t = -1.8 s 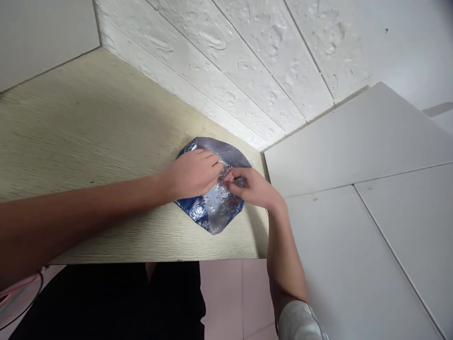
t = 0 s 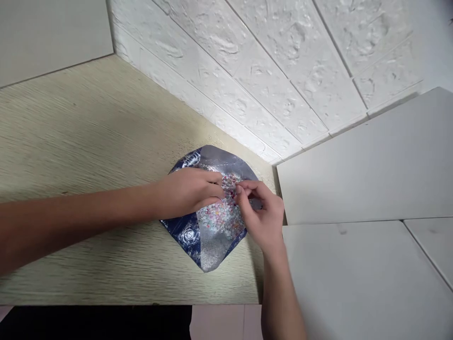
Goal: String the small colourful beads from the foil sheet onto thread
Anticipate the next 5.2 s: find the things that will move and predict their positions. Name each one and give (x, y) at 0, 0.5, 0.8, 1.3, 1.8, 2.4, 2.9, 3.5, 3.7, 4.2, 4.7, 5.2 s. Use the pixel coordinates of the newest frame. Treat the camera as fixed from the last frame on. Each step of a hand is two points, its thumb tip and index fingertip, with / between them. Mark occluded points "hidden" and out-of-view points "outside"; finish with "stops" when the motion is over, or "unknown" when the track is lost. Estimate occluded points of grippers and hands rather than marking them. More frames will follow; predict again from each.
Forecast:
thin thread with needle: (236, 187) (233, 190) (232, 190) (232, 190) (232, 191) (231, 191) (229, 190) (227, 191) (226, 191) (227, 190) (223, 194) (226, 182)
left hand: (218, 197)/(219, 200) (222, 192)/(230, 192) (224, 189)/(232, 190) (224, 192)/(232, 194) (224, 192)/(234, 192) (225, 194)/(232, 197) (224, 195)/(230, 200) (225, 195)/(222, 198) (223, 195)/(221, 197) (223, 198)/(222, 198) (223, 198)/(212, 203) (225, 174)/(215, 186)
right hand: (241, 191)/(237, 190) (239, 196)/(237, 194) (238, 198)/(237, 196) (236, 199)/(234, 197) (236, 200)/(236, 197) (233, 199)/(234, 197) (231, 198)/(228, 198) (231, 197)/(230, 199) (230, 197)/(226, 202) (227, 197)/(228, 209) (226, 197)/(225, 206) (231, 195)/(231, 197)

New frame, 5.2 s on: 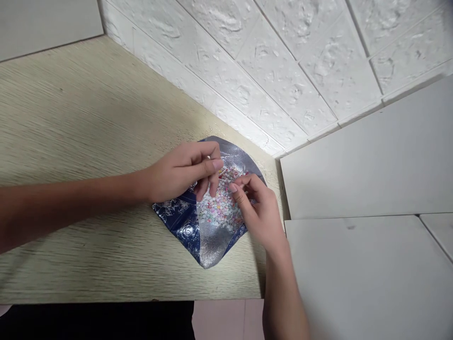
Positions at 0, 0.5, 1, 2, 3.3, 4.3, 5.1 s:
thin thread with needle: (227, 175) (225, 153) (230, 181) stops
left hand: (226, 166)/(215, 179) (206, 130)/(208, 137) (224, 191)/(225, 191) (215, 206)/(214, 203) (213, 201)/(216, 203) (214, 210)/(220, 215) (213, 212)/(221, 216)
right hand: (233, 188)/(233, 191) (240, 189)/(239, 190) (233, 198)/(234, 165) (236, 186)/(230, 187) (238, 183)/(234, 190) stops

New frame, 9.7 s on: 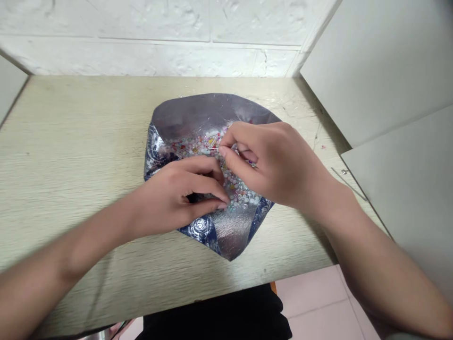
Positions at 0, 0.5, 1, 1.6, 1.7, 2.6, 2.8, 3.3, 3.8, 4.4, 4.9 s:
left hand: (223, 201)/(230, 208) (224, 201)/(229, 208) (224, 204)/(231, 206) (223, 203)/(232, 210) (223, 203)/(230, 211) (221, 203)/(229, 204) (218, 199)/(230, 204) (225, 198)/(233, 203) (225, 202)/(233, 208) (225, 200)/(233, 204) (224, 193)/(235, 196)

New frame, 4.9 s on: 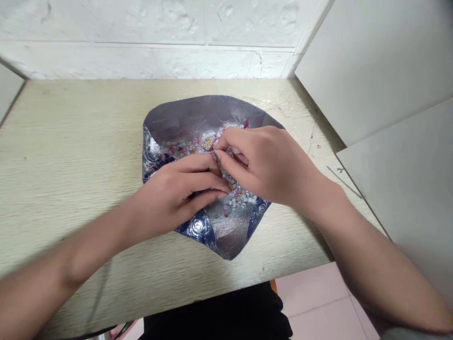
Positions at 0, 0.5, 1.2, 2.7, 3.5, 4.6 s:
left hand: (221, 193)/(232, 197) (225, 194)/(237, 198) (217, 214)/(224, 224) (210, 213)/(216, 222) (213, 211)/(220, 222) (213, 202)/(217, 209)

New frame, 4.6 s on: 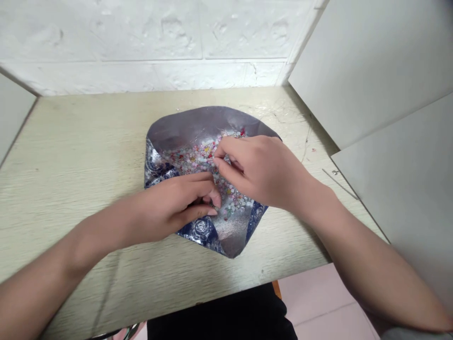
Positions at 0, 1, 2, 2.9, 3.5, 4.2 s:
thin thread with needle: (211, 159) (201, 153) (206, 162) (209, 167) (211, 168) (206, 169)
small pale bead: (216, 210) (188, 156) (192, 162) (199, 167) (195, 165) (202, 168)
left hand: (212, 207)/(216, 214) (195, 157)/(192, 158) (195, 165)/(193, 169) (203, 173)/(202, 171) (201, 168)/(194, 171) (206, 175)/(208, 169)
right hand: (220, 159)/(223, 166) (219, 160)/(218, 171) (221, 168)/(219, 177) (222, 171)/(225, 178) (223, 173)/(229, 183) (215, 174)/(217, 178)

